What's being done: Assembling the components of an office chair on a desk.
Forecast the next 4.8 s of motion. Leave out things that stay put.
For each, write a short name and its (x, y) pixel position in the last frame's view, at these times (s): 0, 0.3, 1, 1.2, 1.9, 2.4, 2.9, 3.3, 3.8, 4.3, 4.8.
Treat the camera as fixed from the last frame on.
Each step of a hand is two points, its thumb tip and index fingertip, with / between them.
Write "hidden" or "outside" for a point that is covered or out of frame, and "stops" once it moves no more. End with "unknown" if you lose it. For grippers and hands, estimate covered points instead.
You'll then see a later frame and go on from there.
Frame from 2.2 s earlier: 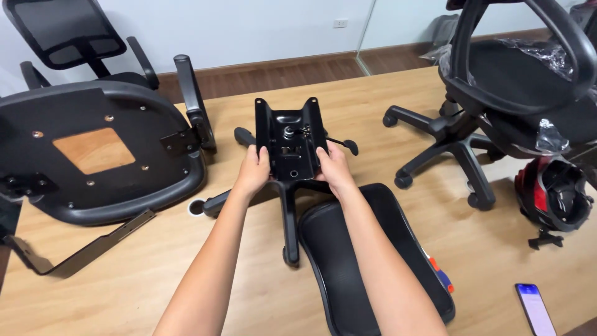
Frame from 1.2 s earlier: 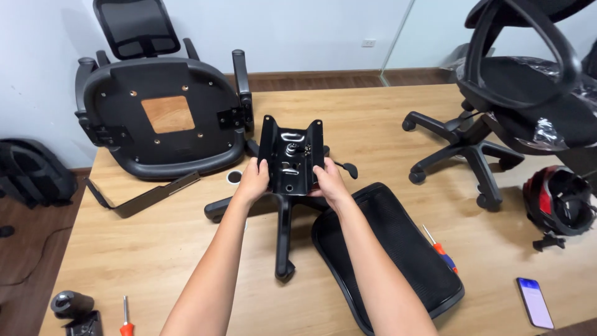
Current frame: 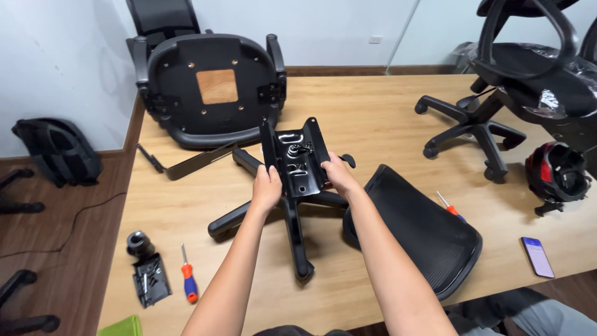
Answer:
five-leg chair base with seat mechanism: (293, 182) (284, 184) (301, 174) (307, 171) (314, 161) (313, 158) (316, 158) (316, 157) (315, 159) (316, 161) (319, 162)
black mesh backrest: (415, 231) (415, 231) (415, 231) (415, 231) (423, 212) (426, 215) (427, 214) (429, 203) (418, 174) (415, 166) (393, 143)
left hand: (273, 166)/(273, 173) (262, 168)/(263, 174) (278, 158)/(266, 146) (287, 157)/(277, 141) (296, 133)/(271, 134) (294, 133)/(268, 131) (297, 135)/(269, 129) (298, 136)/(270, 131) (299, 137)/(272, 132) (299, 139)/(274, 135) (302, 139)/(276, 135)
right hand: (322, 165)/(317, 154) (313, 165)/(308, 160) (330, 154)/(331, 141) (327, 152)/(333, 130) (372, 183)/(391, 166) (364, 189)/(388, 164) (360, 193)/(378, 162) (368, 197)/(373, 165) (380, 201)/(376, 163) (386, 193)/(387, 160) (389, 180)/(372, 153)

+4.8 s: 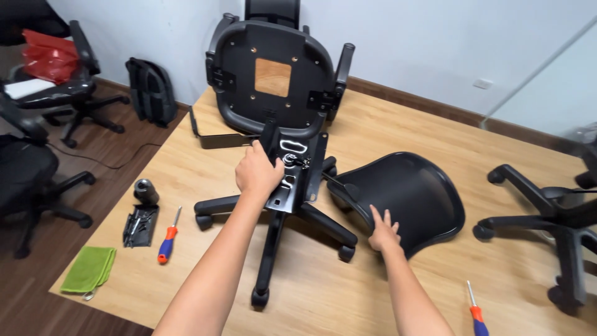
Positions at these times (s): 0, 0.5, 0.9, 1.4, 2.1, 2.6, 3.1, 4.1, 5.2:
five-leg chair base with seat mechanism: (288, 189) (293, 190) (284, 188) (272, 195) (268, 200) (269, 207) (282, 213) (267, 202) (268, 192)
black mesh backrest: (401, 203) (409, 193) (415, 185) stops
left hand: (278, 160)/(255, 145) (283, 163)/(258, 147) (272, 165)/(255, 141) (260, 164)/(254, 145) (251, 167)/(245, 157) (236, 164)/(236, 158) (231, 176)/(238, 174) (219, 203)/(226, 199) (229, 196)/(218, 208)
right hand: (377, 241)/(372, 204) (379, 229)/(384, 200) (323, 207)/(343, 174) (320, 187)/(325, 190) (322, 202)/(326, 206) (316, 193)/(321, 197) (292, 179)/(297, 174) (219, 168)/(224, 165) (254, 148)/(259, 146)

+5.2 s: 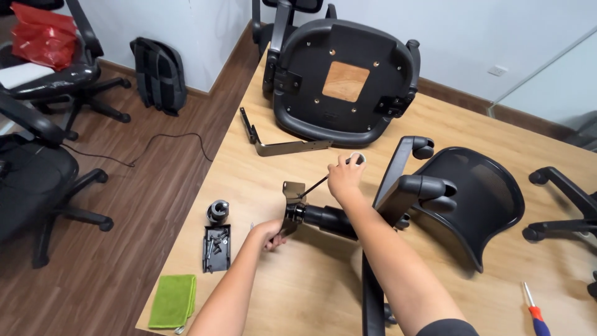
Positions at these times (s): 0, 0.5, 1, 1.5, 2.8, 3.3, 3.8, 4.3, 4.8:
five-leg chair base with seat mechanism: (345, 224) (337, 221) (346, 235) (367, 240) (373, 236) stops
left hand: (294, 223)/(283, 237) (289, 207)/(279, 222) (295, 219)/(289, 235) (295, 214)/(295, 238) (270, 208)/(274, 210) (273, 133)/(269, 134) (283, 142)/(277, 137) (269, 151)/(270, 149) (263, 139)/(262, 138)
right hand: (329, 175)/(331, 172) (327, 186)/(336, 181) (337, 207)/(348, 203) (339, 221)/(347, 207) (303, 194)/(292, 195) (306, 142)/(295, 141) (305, 145)/(294, 143) (304, 146)/(296, 145) (305, 151)/(304, 153)

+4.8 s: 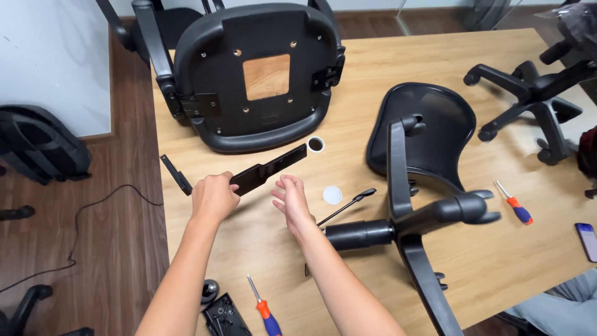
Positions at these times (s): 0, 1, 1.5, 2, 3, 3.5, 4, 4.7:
L-shaped metal backrest bracket: (244, 181) (252, 206) (245, 164) (252, 176) (274, 214) (274, 219) (278, 215) (287, 214)
left hand: (233, 188)/(230, 187) (253, 220)/(242, 211) (242, 184)/(236, 195) (231, 179)/(249, 167) (258, 226)/(267, 220) (260, 227)/(270, 225) (265, 225)/(275, 223) (280, 225)/(284, 232)
right hand: (284, 178)/(281, 176) (370, 175)/(358, 179) (326, 238)/(305, 206) (292, 256)/(303, 240) (315, 251)/(314, 241) (315, 250)/(313, 241) (318, 248)/(320, 243) (329, 246)/(328, 236)

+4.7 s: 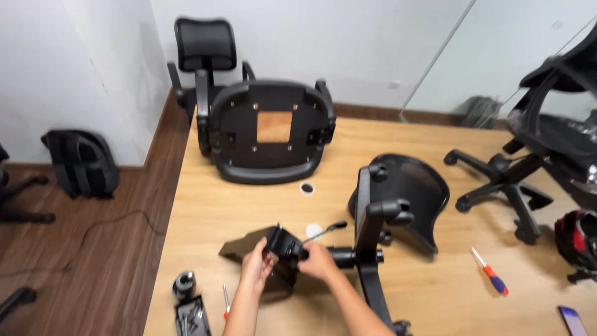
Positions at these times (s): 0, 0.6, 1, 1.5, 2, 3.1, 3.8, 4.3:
L-shaped metal backrest bracket: (273, 239) (260, 226) (256, 224) (259, 223) (257, 223) (263, 218) (254, 217) (257, 223)
black tension knob: (185, 290) (185, 290) (185, 290) (185, 290) (185, 290) (185, 290) (187, 280) (191, 272)
black cylindrical spring cover: (185, 282) (185, 282) (185, 282) (185, 282) (185, 282) (185, 282) (187, 269) (193, 266)
left hand: (263, 239)/(266, 248) (264, 230)/(267, 224) (260, 228)/(262, 222) (264, 228)/(266, 225) (270, 237)/(276, 239) (289, 254)/(284, 244) (203, 280)/(177, 268) (201, 275)/(189, 260)
right hand: (302, 262)/(303, 255) (294, 255)/(291, 238) (303, 228)/(297, 231) (303, 233)/(300, 239) (302, 233)/(299, 240) (305, 229)/(301, 236) (267, 232)/(268, 219) (245, 263)/(244, 254)

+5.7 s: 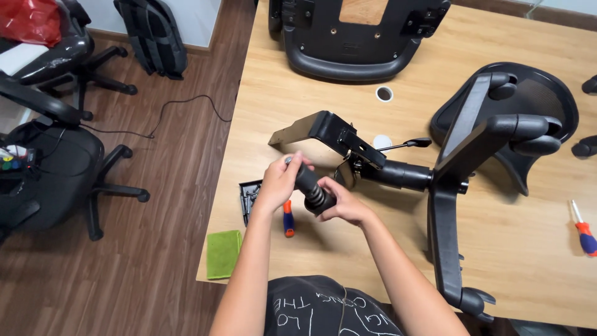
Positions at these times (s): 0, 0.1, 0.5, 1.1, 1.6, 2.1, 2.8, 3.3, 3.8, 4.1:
black tension knob: (323, 204) (320, 212) (324, 213) (332, 229) (323, 219) (335, 222) (347, 226) (334, 224) (335, 204) (334, 198)
black coil spring: (315, 195) (312, 200) (311, 193) (315, 214) stops
black cylindrical spring cover: (305, 179) (308, 180) (295, 172) (293, 199) (297, 200) (290, 203) (278, 192) stops
long silver bolt: (290, 161) (298, 158) (302, 180) (297, 211) (288, 192) (281, 189) (265, 176) (263, 180) (297, 189) (304, 195)
left hand: (299, 154)/(308, 163) (305, 152)/(312, 162) (279, 145)/(300, 153) (283, 181)/(292, 189) (296, 185)/(293, 190) (289, 184)/(283, 192) (269, 169)/(267, 176) (261, 168)/(260, 173) (289, 183)/(286, 186) (298, 196)/(293, 196)
right hand: (319, 219)/(313, 190) (320, 223)/(308, 185) (321, 200)/(309, 188) (317, 219)/(320, 215) (312, 224)/(321, 210) (323, 226)/(331, 212) (338, 230)/(341, 220) (326, 235)/(335, 218) (325, 217)/(327, 197) (323, 220)/(326, 185)

